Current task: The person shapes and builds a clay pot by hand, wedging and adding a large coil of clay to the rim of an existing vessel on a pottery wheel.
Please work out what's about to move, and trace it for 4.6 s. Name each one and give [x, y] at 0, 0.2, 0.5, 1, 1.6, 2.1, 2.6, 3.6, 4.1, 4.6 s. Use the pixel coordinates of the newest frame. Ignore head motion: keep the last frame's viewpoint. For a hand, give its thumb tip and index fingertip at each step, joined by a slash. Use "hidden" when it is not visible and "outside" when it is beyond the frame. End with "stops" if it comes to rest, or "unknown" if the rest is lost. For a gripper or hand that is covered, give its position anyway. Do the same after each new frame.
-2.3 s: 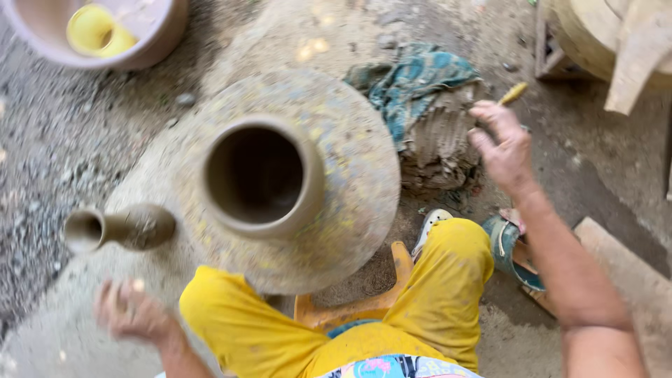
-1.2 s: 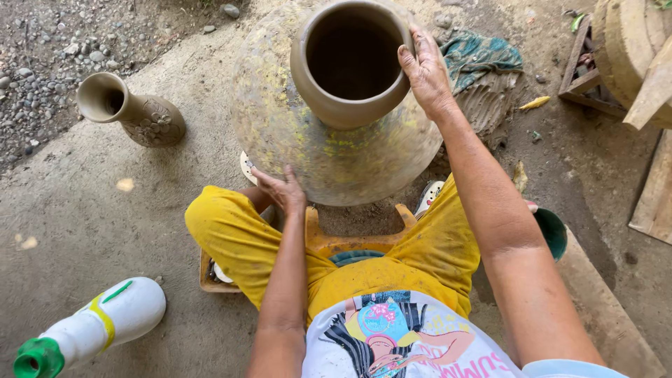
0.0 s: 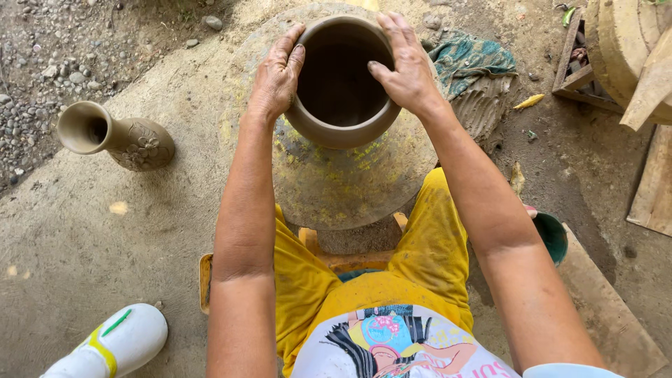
lump of wet clay: hidden hidden hidden hidden hidden hidden [450, 155] [457, 112] [451, 99] [458, 101]
wide-mouthed clay pot: [341, 82] [343, 83] [348, 79] [341, 68] stops
left hand: [303, 46]/[302, 25] [323, 45]/[323, 15] [321, 44]/[332, 16] [379, 78]/[376, 26] [469, 136]/[481, 105] [472, 121]/[487, 90] [455, 125]/[466, 96] [449, 77]/[466, 92] [424, 65]/[464, 80] [430, 69]/[468, 82]
right hand: [373, 67]/[381, 16] [357, 66]/[352, 17] [361, 65]/[351, 18] [445, 24]/outside [455, 131]/[479, 109] [445, 125]/[469, 103] [436, 156]/[445, 146] [453, 118]/[469, 88] [433, 131]/[446, 119] [444, 151]/[447, 142]

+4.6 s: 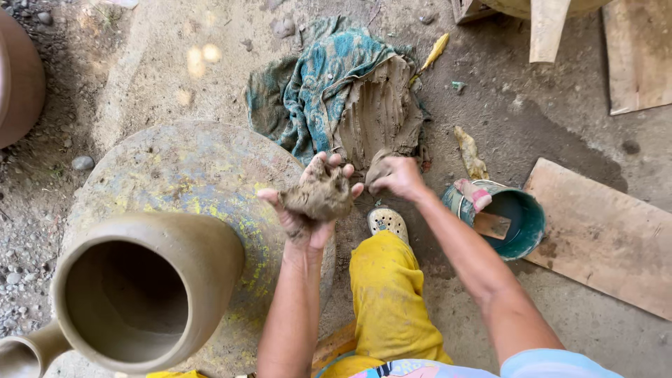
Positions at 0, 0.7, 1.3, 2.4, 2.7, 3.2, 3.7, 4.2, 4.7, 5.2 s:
lump of wet clay: [317, 195] [346, 181] [321, 188] [366, 171] [333, 205] [313, 216] [314, 236] [301, 324] outside outside
left hand: [257, 193]/[322, 154] [303, 156]/[336, 148] [272, 167]/[321, 136] [306, 154]/[353, 133] [279, 195]/[310, 151] [264, 197]/[308, 158] [266, 217]/[315, 199] [221, 340]/[279, 265] outside outside
right hand: [371, 183]/[372, 169] [428, 137]/[420, 141] [380, 118]/[388, 86] [383, 223]/[382, 188] [398, 147]/[406, 118] [374, 113]/[376, 89] [389, 151]/[382, 141] [392, 357]/[397, 270] outside/[328, 362] outside

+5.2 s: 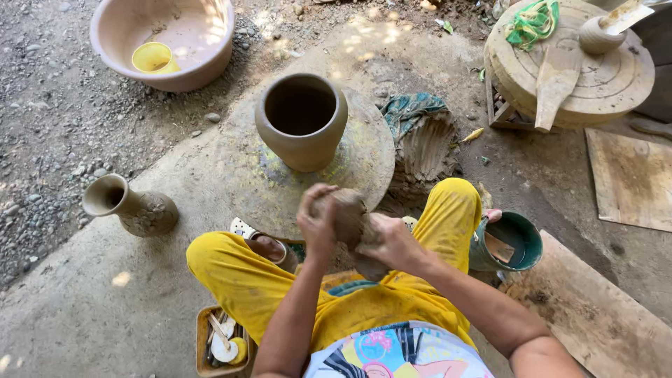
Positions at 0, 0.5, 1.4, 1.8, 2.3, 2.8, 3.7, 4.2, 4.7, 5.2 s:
lump of wet clay: [353, 226] [367, 210] [369, 214] [360, 203] [331, 209] [355, 228] [346, 236] [347, 236] [353, 237] [342, 229]
left hand: [333, 198]/[330, 187] [337, 187]/[369, 182] [369, 248]/[347, 182] [368, 211]/[331, 183] [300, 198]/[340, 190] [332, 203]/[362, 196] [335, 213]/[356, 201] [315, 213]/[348, 203] [319, 214]/[351, 205] [320, 213]/[338, 203]
right hand: [358, 249]/[357, 219] [384, 219]/[387, 192] [370, 248]/[369, 216] [362, 218]/[358, 207] [471, 190]/[471, 157] [380, 235]/[383, 189] [369, 252]/[362, 226] [385, 255]/[375, 244] [390, 268]/[387, 256] [435, 245]/[421, 237]

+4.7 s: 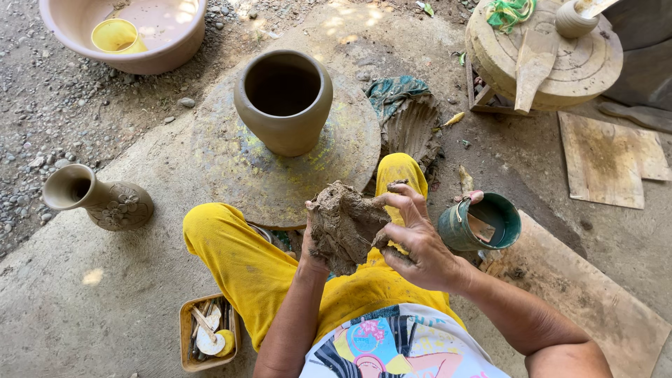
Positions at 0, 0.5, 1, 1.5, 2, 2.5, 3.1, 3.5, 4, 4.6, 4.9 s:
lump of wet clay: [344, 226] [332, 219] [337, 220] [345, 214] [338, 222] [371, 206] [361, 212] [346, 221] [334, 197] [371, 199] [362, 212]
left hand: [309, 204]/[341, 194] [309, 203]/[327, 193] [321, 197]/[337, 187] [333, 195]/[345, 191] [320, 207]/[337, 202] [350, 226]/[316, 166] [375, 229]/[323, 164] [326, 184]/[330, 174] [288, 185]/[321, 160] [345, 219]/[342, 148] [376, 217]/[352, 176]
right hand: [385, 254]/[382, 242] [430, 228]/[416, 221] [496, 191]/[487, 183] [495, 235]/[487, 252] [520, 205]/[495, 209] [386, 243]/[376, 213] [353, 213]/[358, 197] [354, 248]/[354, 214] [407, 177]/[410, 142] [392, 250]/[381, 180] [356, 251]/[376, 184]

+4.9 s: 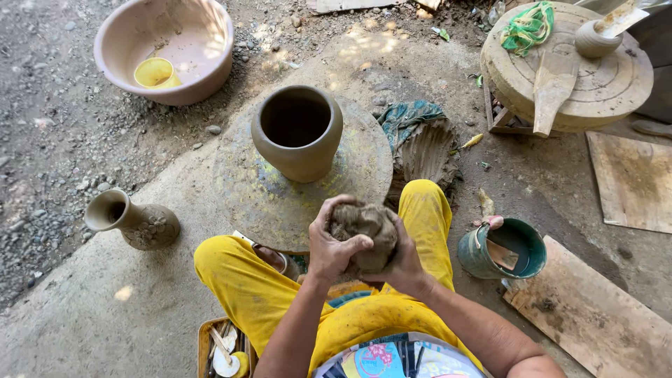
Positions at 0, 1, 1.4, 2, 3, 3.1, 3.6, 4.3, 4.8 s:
lump of wet clay: [363, 235] [366, 226] [346, 237] [357, 225] [349, 222] [360, 225] [347, 209] [353, 211] [366, 193]
left hand: [374, 241]/[353, 201] [351, 227]/[315, 171] [360, 229]/[349, 212] [374, 248]/[360, 212] [364, 227]/[354, 209] [377, 236]/[367, 205] [374, 226]/[359, 207] [380, 240]/[359, 207] [380, 230]/[328, 156]
right hand: [358, 273]/[378, 207] [362, 271]/[390, 203] [366, 293]/[374, 214] [351, 267]/[378, 217] [395, 277]/[385, 213] [391, 279]/[387, 200] [353, 279]/[378, 209] [344, 288]/[373, 212] [354, 255]/[386, 199]

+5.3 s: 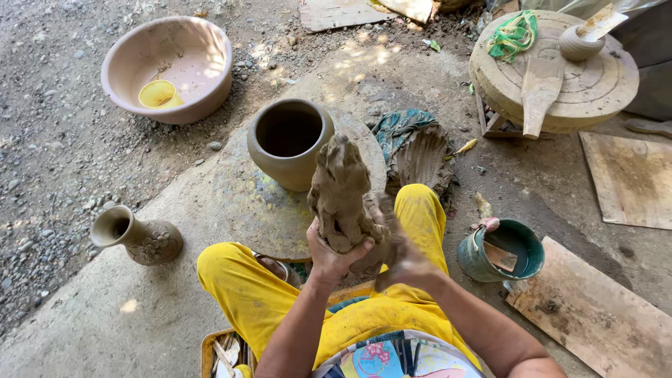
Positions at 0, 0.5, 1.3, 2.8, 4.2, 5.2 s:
lump of wet clay: [346, 202] [354, 198] [378, 220] [394, 180] [375, 173] [350, 181]
left hand: [371, 239]/[351, 206] [378, 231]/[354, 200] [390, 273]/[382, 238] [377, 257]/[350, 191] [389, 261]/[365, 195] [383, 248]/[350, 183]
right hand: [376, 284]/[382, 199] [354, 274]/[373, 218] [404, 219]/[381, 148] [374, 199]/[392, 155] [374, 208]/[365, 127] [338, 214]/[337, 120]

